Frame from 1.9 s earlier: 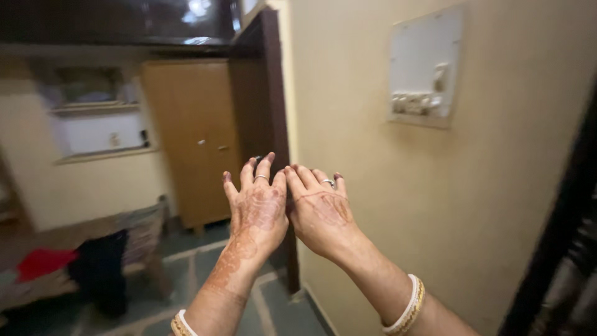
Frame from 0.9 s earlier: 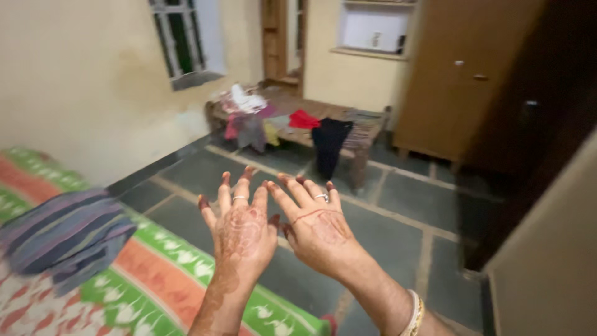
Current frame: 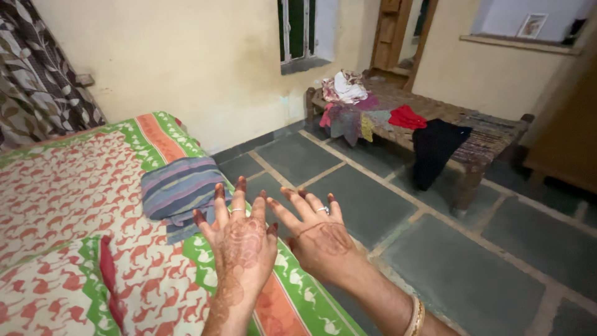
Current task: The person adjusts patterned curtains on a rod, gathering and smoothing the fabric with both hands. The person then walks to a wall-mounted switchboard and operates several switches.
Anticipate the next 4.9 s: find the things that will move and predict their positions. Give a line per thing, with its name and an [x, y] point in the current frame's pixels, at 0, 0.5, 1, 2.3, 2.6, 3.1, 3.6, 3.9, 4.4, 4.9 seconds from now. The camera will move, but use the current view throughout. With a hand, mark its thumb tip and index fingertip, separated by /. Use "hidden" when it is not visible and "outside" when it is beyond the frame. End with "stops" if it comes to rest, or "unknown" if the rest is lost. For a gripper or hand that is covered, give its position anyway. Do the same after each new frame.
left hand: [269, 230]/[261, 193] [357, 220]/[343, 182] [411, 201]/[400, 167] [301, 137]/[288, 117] [286, 117]/[273, 98] [252, 106]/[234, 88] [199, 91]/[177, 77] [180, 88]/[157, 71] [154, 74]/[132, 56] [117, 72]/[93, 56]
right hand: [290, 243]/[272, 199] [377, 223]/[358, 183] [426, 207]/[413, 168] [313, 136]/[297, 113] [296, 113]/[282, 92] [256, 102]/[240, 84] [207, 86]/[188, 71] [186, 80]/[168, 67] [162, 66]/[141, 54] [128, 67]/[102, 59]

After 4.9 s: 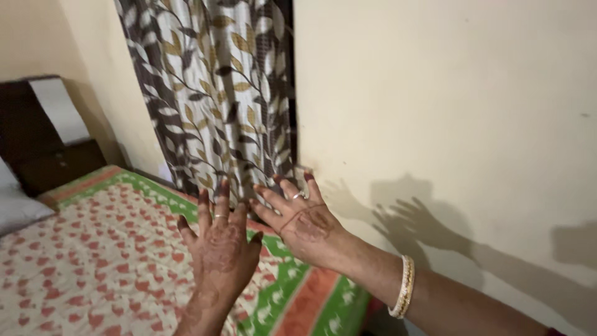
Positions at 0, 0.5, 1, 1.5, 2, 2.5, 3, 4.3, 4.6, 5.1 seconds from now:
leaf-patterned curtain: [216, 107] [216, 107] [216, 107] [216, 107] [216, 107] [240, 103] [232, 81] [231, 55] [231, 44] [234, 48]
left hand: [257, 239]/[243, 197] [234, 185]/[216, 149] [230, 155]/[206, 130] [223, 145]/[199, 124] [219, 132]/[195, 111] [223, 138]/[198, 116] [237, 114]/[206, 90] [216, 26]/[219, 19] [229, 17]/[234, 7] [245, 28]/[237, 17]
right hand: [292, 232]/[258, 203] [257, 170]/[230, 152] [240, 138]/[215, 127] [222, 119]/[206, 117] [220, 97]/[213, 96] [225, 108]/[219, 103] [227, 75]/[226, 70] [224, 30]/[223, 25] outside outside

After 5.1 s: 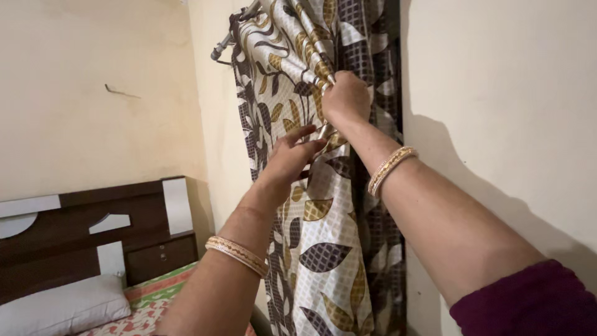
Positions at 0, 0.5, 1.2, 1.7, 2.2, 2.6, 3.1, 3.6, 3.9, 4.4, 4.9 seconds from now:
leaf-patterned curtain: [322, 159] [321, 157] [338, 152] [322, 148] [327, 150] [329, 143] [337, 148] [379, 133] [399, 133] [362, 137] [352, 147]
left hand: [322, 144]/[315, 128] [349, 129]/[301, 123] [346, 151]/[340, 136] [338, 162]/[344, 148] [324, 132]/[293, 139] [294, 99]/[318, 101] [319, 111]/[332, 96] [406, 53]/[425, 35] [414, 54]/[437, 49] [354, 119]/[363, 117] [314, 137]/[320, 133]
right hand: [331, 89]/[332, 93] [351, 36]/[350, 41] [354, 75]/[339, 19] [329, 109]/[323, 88] [362, 92]/[364, 50] [340, 124]/[339, 69] [337, 139]/[345, 100] [397, 100]/[430, 26] [408, 103]/[452, 25] [365, 119]/[356, 91] [322, 125]/[312, 121]

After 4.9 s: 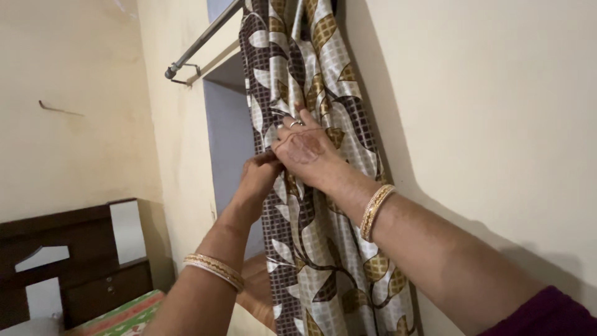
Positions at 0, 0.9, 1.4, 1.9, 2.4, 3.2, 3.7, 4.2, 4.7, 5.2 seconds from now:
leaf-patterned curtain: [317, 173] [322, 181] [338, 174] [359, 179] [337, 205] [356, 311] stops
left hand: [280, 161]/[285, 157] [297, 181]/[298, 168] [307, 174]/[305, 148] [338, 178]/[327, 144] [302, 228]/[298, 189] outside/[253, 292] outside outside unknown
right hand: [288, 151]/[278, 146] [283, 162]/[261, 150] [320, 118]/[318, 100] [351, 120]/[348, 92] [315, 197]/[311, 181] outside/[273, 304] outside outside unknown

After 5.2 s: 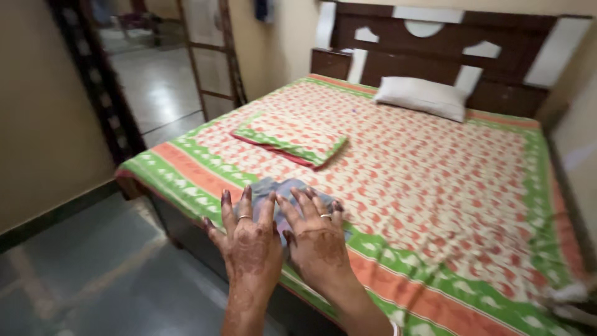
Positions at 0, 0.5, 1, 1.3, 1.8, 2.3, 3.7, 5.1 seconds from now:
left hand: [270, 225]/[272, 195] [155, 232]/[154, 197] [112, 210]/[101, 172] [87, 168]/[78, 142] [81, 160]/[66, 132] [14, 134]/outside [13, 76]/outside outside
right hand: [285, 233]/[280, 196] [185, 229]/[166, 196] [127, 206]/[115, 173] [105, 172]/[92, 142] [91, 162]/[78, 137] [30, 131]/[17, 105] [21, 75]/[5, 53] outside

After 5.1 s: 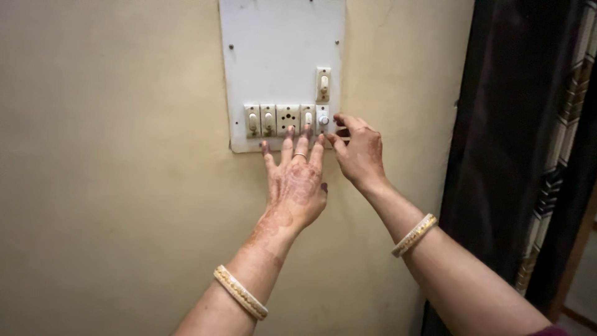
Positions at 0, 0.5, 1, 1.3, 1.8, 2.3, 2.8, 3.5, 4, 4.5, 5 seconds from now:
left hand: [320, 187]/[319, 134] [314, 166]/[318, 120] [316, 167]/[320, 120] [319, 173]/[318, 126] [319, 177]/[317, 133] [319, 182]/[323, 147] [321, 183]/[325, 153] [317, 183]/[324, 154] [317, 189]/[323, 157] stops
right hand: [330, 134]/[335, 116] [322, 123]/[331, 80] [324, 125]/[324, 100] [323, 127]/[330, 113] [322, 126]/[329, 118] [322, 125]/[330, 121] [321, 125]/[331, 121] [323, 127]/[329, 119] [321, 125]/[331, 124] [322, 127]/[327, 116] [322, 126]/[328, 118]

